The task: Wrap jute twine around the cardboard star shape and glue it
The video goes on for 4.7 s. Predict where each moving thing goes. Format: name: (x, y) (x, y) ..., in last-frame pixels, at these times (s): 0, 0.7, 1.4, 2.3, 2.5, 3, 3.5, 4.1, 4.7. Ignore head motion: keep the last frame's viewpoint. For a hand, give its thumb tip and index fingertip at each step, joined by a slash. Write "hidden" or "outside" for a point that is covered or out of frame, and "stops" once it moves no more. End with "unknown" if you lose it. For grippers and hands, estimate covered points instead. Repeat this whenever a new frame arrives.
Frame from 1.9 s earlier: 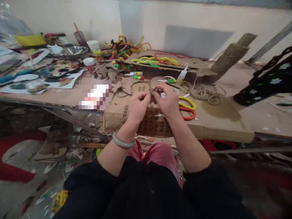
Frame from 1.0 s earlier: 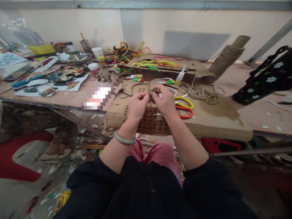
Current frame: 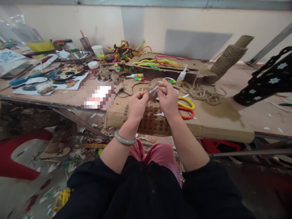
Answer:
cardboard star: (152, 96) (151, 98) (151, 99) (152, 93) (153, 93) (155, 94) (157, 95) (157, 93) (150, 82)
white tape backing strip: (154, 89) hidden hidden (173, 78) (177, 82) (187, 93) stops
left hand: (148, 93)/(149, 94) (150, 95)/(152, 96) (150, 95)/(151, 96) (148, 93)/(147, 94) (147, 92)/(146, 94) (149, 93)/(147, 94) (152, 92)/(149, 95) (149, 89)/(149, 94) (144, 77)/(140, 80)
right hand: (158, 91)/(156, 85) (153, 95)/(152, 98) (154, 95)/(154, 98) (175, 84)/(175, 86) (192, 81)/(189, 84) (179, 76)/(166, 82) (160, 85)/(160, 90) (163, 85)/(164, 88) (160, 85)/(159, 89)

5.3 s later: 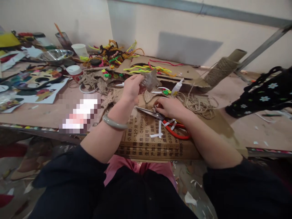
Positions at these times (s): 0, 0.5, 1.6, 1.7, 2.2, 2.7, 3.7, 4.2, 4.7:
cardboard star: (151, 80) (152, 88) (153, 91) (153, 91) (152, 92) (153, 91) (152, 89) (153, 90) (162, 100)
loose jute twine: (199, 105) (204, 102) (199, 106) (198, 106) (195, 107) (200, 102) (211, 119) (211, 121) hidden
white tape backing strip: hidden hidden hidden hidden hidden (197, 78) (211, 116) stops
left hand: (144, 78)/(143, 81) (149, 82)/(149, 79) (150, 84)/(148, 83) (150, 84)/(148, 83) (149, 86)/(147, 84) (150, 85)/(148, 84) (151, 83)/(146, 81) (148, 85)/(148, 83) (161, 91)/(161, 92)
right hand: (156, 109)/(154, 107) (172, 91)/(171, 90) (159, 102)/(154, 105) (160, 101)/(155, 100) (185, 103)/(186, 106) (212, 83)/(211, 79) (247, 113)/(242, 109) (235, 108)/(229, 103) unknown

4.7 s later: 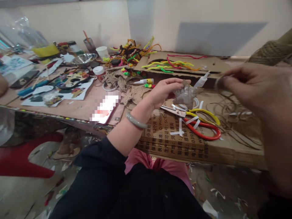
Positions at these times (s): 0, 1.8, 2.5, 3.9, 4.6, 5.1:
cardboard star: (185, 95) (161, 69) (185, 96) (176, 95) (176, 92) (178, 90)
loose jute twine: hidden (260, 123) outside (252, 125) (266, 110) (271, 112)
left hand: (185, 85)/(185, 87) (154, 63)/(155, 64) (186, 85)/(188, 86) (179, 86)/(177, 86) (175, 85)/(176, 83) (178, 83)/(176, 81)

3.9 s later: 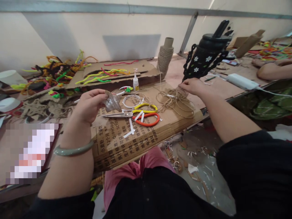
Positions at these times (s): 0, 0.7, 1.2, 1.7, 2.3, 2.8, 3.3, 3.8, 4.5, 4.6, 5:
cardboard star: (112, 102) (111, 100) (111, 98) (112, 95) (117, 96) (115, 96) (117, 97) (117, 99) stops
loose jute twine: (177, 101) (173, 91) (164, 94) (160, 92) (158, 91) (157, 91) (155, 92) stops
left hand: (109, 95)/(109, 95) (107, 94)/(107, 92) (106, 93)/(106, 91) (106, 89)/(106, 88) (112, 90)/(110, 90) (110, 90)/(109, 92) (112, 90)/(111, 92) (115, 92)/(116, 93) (116, 90)/(118, 92) (116, 89)/(118, 92) (117, 91)/(117, 92)
right hand: (179, 86)/(182, 89) (186, 40)/(182, 43) outside/(153, 6) (117, 81)/(119, 82) (117, 88)/(118, 90) (117, 82)/(119, 89) (122, 83)/(121, 84) (118, 90)/(117, 92) stops

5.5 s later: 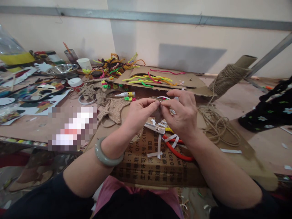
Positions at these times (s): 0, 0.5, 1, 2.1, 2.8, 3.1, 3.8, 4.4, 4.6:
loose jute twine: (218, 125) (218, 125) (221, 127) (222, 126) (222, 126) (222, 126) (219, 125) (218, 125) (212, 121)
left hand: (164, 102)/(161, 106) (162, 102)/(158, 105) (159, 101)/(156, 103) (159, 102)/(157, 106) (161, 105)/(160, 106) (160, 106)/(161, 107) (166, 108)/(162, 109) (165, 100)/(160, 110) (162, 99)/(157, 110)
right hand: (163, 103)/(161, 106) (163, 104)/(160, 105) (165, 102)/(165, 98) (166, 106)/(164, 109) (166, 107)/(168, 109) (164, 106)/(163, 104) (163, 108)/(164, 112) stops

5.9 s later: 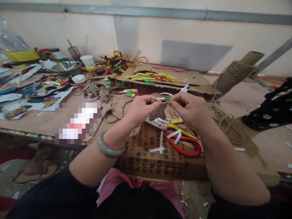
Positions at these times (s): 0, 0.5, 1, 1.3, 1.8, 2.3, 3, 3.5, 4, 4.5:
cardboard star: (158, 111) (159, 112) (162, 113) (161, 117) (162, 121) (161, 123) (160, 110) (160, 110) (160, 112) (163, 115)
left hand: (164, 103)/(161, 105) (164, 103)/(161, 105) (169, 95)/(165, 103) (169, 104)/(163, 111) (168, 110)/(162, 117) (165, 113)/(165, 112) (161, 101)/(158, 102) (162, 100)/(159, 101) (163, 101)/(159, 101) (164, 105)/(162, 105)
right hand: (168, 101)/(170, 106) (166, 102)/(166, 106) (170, 100)/(170, 104) (167, 107)/(168, 111) (167, 111)/(168, 115) (163, 107)/(164, 110) (166, 105)/(160, 105) (165, 105)/(159, 104) (165, 105)/(160, 103) (168, 103)/(164, 103)

